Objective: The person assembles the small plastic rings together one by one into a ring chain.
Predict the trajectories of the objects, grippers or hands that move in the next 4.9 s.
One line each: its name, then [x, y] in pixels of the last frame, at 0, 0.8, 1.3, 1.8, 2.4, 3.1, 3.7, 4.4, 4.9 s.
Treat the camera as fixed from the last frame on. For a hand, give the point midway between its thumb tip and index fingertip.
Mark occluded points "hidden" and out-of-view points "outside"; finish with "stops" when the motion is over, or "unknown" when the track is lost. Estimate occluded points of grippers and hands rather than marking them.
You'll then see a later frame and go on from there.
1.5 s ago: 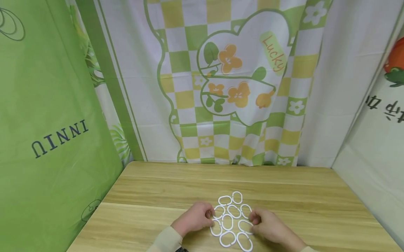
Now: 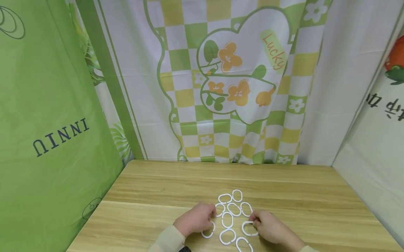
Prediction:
white plastic ring: [208, 230] [207, 224] [210, 222] [215, 214] [221, 208] [224, 208] [222, 208] stops
white plastic ring: [250, 228] [248, 223] [247, 218] [244, 211] [236, 208] [234, 208] [234, 209] [231, 216] [232, 219]
left hand: [214, 219] [212, 217] [214, 214] [217, 206] [221, 205] [225, 209] [222, 203] stops
right hand: [254, 221] [252, 219] [252, 214] [250, 209] [244, 206] [241, 206] [240, 208] [237, 214] [236, 219]

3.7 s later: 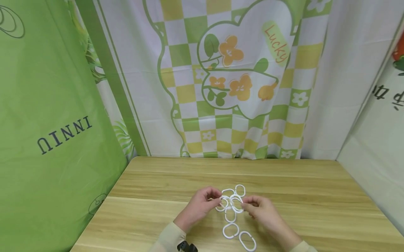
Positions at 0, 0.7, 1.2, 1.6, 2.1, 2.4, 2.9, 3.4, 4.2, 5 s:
white plastic ring: [225, 202] [223, 202] [224, 204] [224, 205] [230, 214] [230, 215] [230, 220] [227, 216] stops
white plastic ring: [237, 204] [234, 210] [235, 213] [236, 214] [236, 216] [235, 216] [233, 214] [229, 208] stops
left hand: [225, 198] [222, 196] [224, 199] [225, 202] [227, 203] [231, 209] [229, 207] [224, 203] stops
right hand: [243, 202] [240, 209] [239, 213] [238, 217] [239, 217] [239, 218] [237, 219] [241, 219] [243, 231] [245, 234]

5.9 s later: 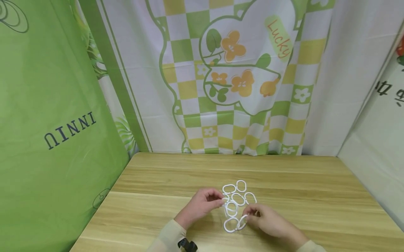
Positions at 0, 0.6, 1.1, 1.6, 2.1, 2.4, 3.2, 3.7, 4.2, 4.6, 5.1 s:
white plastic ring: [242, 222] [242, 215] [243, 209] [245, 211] [244, 210] [241, 211] [242, 210] [243, 204] [239, 201] [235, 203] [232, 203]
left hand: [227, 199] [226, 199] [226, 199] [227, 200] [229, 204] [232, 206] [231, 205] [231, 207] [231, 208] [230, 202] [228, 201]
right hand: [246, 216] [248, 209] [247, 203] [248, 201] [245, 200] [243, 201] [244, 200] [247, 195] [246, 196] [242, 198] [242, 200]

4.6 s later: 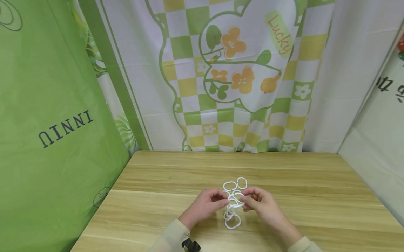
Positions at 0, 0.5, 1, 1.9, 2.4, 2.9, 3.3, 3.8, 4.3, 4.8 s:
white plastic ring: [236, 200] [233, 201] [228, 195] [230, 196] [230, 196] stops
white plastic ring: hidden hidden [251, 196] [251, 196] [251, 196] [252, 203] [253, 204] [251, 204] [251, 197] [249, 196]
right hand: [243, 196] [243, 197] [255, 190] [253, 188] [252, 189] [252, 195] [253, 196] [252, 197] [254, 189] [253, 187]

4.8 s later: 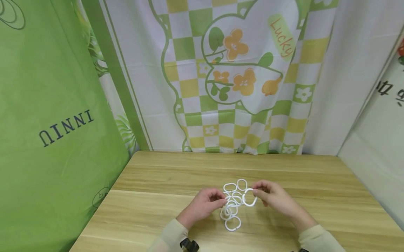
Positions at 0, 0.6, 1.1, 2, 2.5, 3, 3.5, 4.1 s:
white plastic ring: [249, 197] [245, 201] [240, 203] [239, 208] [241, 202] [243, 195] [239, 197] [232, 195]
right hand: [254, 189] [249, 193] [243, 195] [243, 197] [245, 192] [248, 186] [245, 188] [238, 192]

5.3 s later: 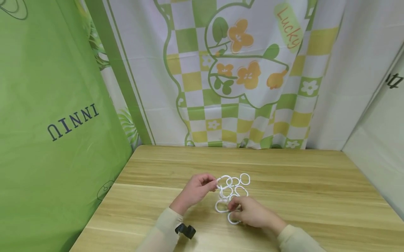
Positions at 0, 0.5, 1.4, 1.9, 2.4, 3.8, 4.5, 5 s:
white plastic ring: [222, 206] [223, 207] [223, 209] [224, 209] [226, 213] stops
white plastic ring: [223, 198] [222, 199] [221, 200] [223, 201] [228, 204] [231, 208] [231, 209] [233, 217]
white plastic ring: [225, 190] [225, 191] [224, 192] [225, 193] [230, 196] [236, 203] [235, 205] [236, 208]
white plastic ring: [224, 182] [225, 184] [225, 184] [228, 186] [232, 189] [235, 194] [235, 199] [235, 198]
white plastic ring: [235, 217] [240, 227] [241, 225] [239, 208] [243, 193] [240, 194] [241, 189] [235, 188]
left hand: [220, 183] [221, 184] [221, 183] [224, 186] [227, 190] [232, 197] [231, 200] [231, 193]
right hand: [231, 212] [238, 220] [237, 216] [241, 200] [246, 186] [243, 186] [244, 182] [240, 183]

